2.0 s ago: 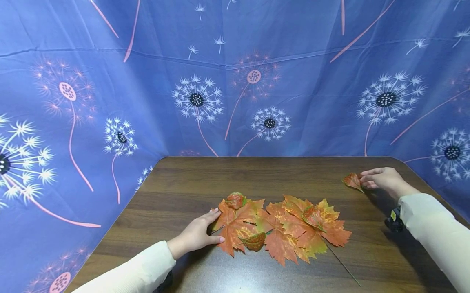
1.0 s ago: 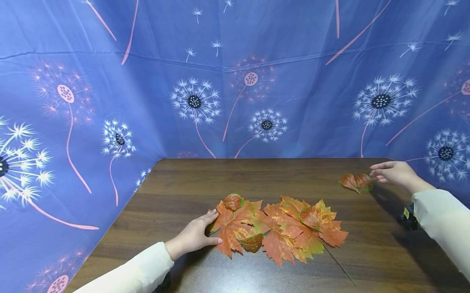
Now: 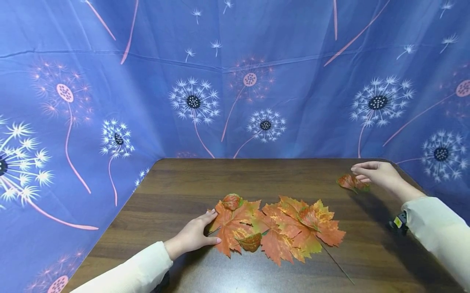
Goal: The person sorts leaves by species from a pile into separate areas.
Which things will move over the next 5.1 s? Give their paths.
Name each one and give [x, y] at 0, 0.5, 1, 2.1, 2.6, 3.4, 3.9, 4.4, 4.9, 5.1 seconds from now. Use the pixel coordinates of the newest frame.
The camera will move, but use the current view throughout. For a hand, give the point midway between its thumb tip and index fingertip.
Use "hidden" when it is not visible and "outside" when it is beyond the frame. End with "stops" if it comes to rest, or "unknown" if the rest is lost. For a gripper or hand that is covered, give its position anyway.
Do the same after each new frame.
right hand: [360, 168] [348, 172] [338, 179] [327, 184] [324, 188] [320, 210] [318, 217] [317, 218] [316, 214] [316, 212]

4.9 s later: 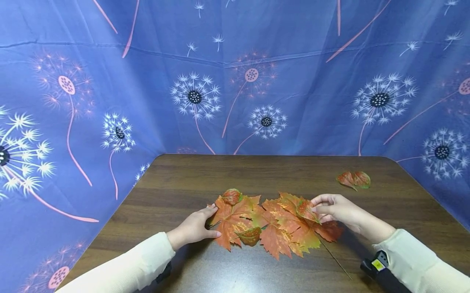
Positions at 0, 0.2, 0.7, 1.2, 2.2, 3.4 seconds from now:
small orange-green oval leaf: [305, 209] [306, 208] [307, 200] [309, 197] [315, 185] [328, 174]
right hand: [316, 210] [315, 208] [319, 201] [321, 198] [328, 186] [341, 174]

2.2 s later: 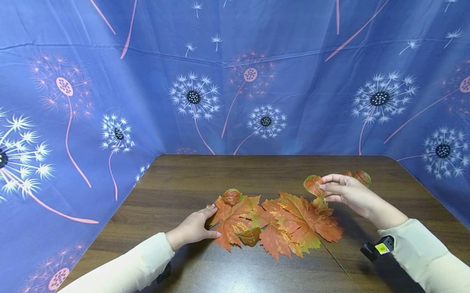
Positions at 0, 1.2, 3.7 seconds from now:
small orange-green oval leaf: [314, 185] [328, 173] hidden
right hand: [328, 186] [341, 173] unknown

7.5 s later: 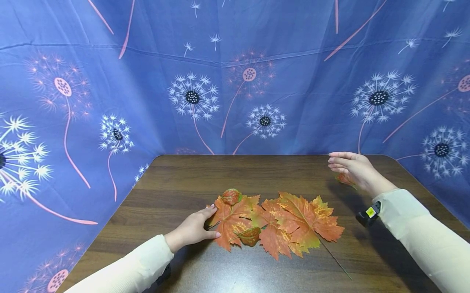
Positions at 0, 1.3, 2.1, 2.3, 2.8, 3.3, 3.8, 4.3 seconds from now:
right hand: [337, 157] [304, 153] [286, 152] [282, 153] [274, 155] [264, 160] [251, 166] [243, 172]

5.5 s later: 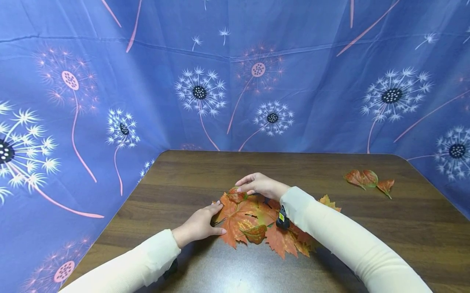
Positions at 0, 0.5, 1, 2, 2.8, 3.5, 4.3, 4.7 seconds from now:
small red-green oval leaf: [236, 195] [238, 196] [239, 196] [242, 184] [252, 166] [262, 157] [273, 152] [280, 152]
right hand: [241, 189] [242, 192] [243, 194] [247, 183] [258, 164] [269, 156] [281, 149] [288, 149]

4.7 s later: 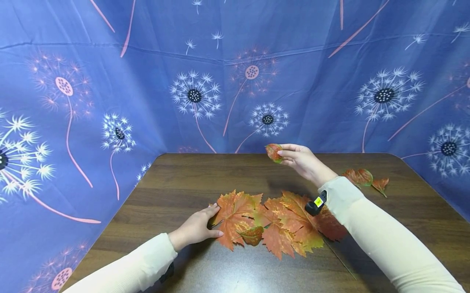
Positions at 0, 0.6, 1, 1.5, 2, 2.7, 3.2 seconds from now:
small red-green oval leaf: [275, 153] [283, 154] [287, 156] [295, 158] [303, 162] [319, 167] [332, 169]
right hand: [282, 150] [291, 151] [295, 153] [303, 156] [312, 160] [326, 164] [342, 166]

